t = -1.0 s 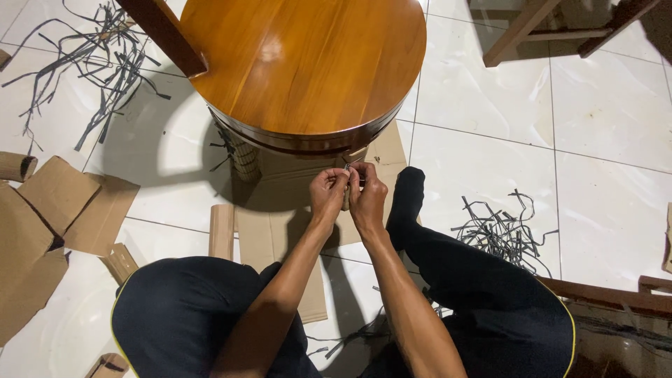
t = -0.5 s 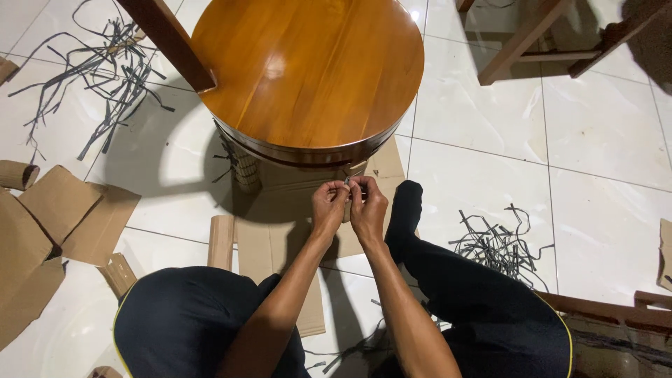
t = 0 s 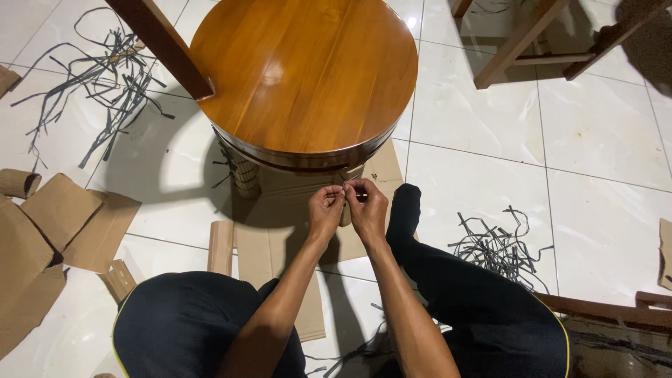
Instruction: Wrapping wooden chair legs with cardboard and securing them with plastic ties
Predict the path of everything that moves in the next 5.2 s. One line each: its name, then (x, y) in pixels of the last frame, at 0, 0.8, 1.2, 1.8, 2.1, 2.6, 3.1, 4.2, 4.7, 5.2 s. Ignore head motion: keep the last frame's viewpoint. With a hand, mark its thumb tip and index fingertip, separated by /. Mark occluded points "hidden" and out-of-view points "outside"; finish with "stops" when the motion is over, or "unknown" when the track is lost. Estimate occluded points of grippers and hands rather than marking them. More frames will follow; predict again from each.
wooden chair with round seat: (302, 76) (302, 76) (302, 76) (302, 76) (308, 77) (309, 79) (310, 90) stops
left hand: (345, 194)/(343, 190) (340, 194)/(336, 184) (339, 189)/(340, 185) (304, 173)/(287, 178) (264, 139)/(248, 162) (266, 139)/(242, 159) (255, 159)/(236, 168) unknown
right hand: (347, 188)/(347, 186) (346, 185)/(343, 183) (348, 185)/(347, 182) (382, 165)/(387, 164) (401, 122)/(380, 127) (392, 135)/(378, 138) (397, 161)/(378, 162) (318, 171)/(340, 145) (344, 196)/(362, 171) (345, 217)/(369, 215)

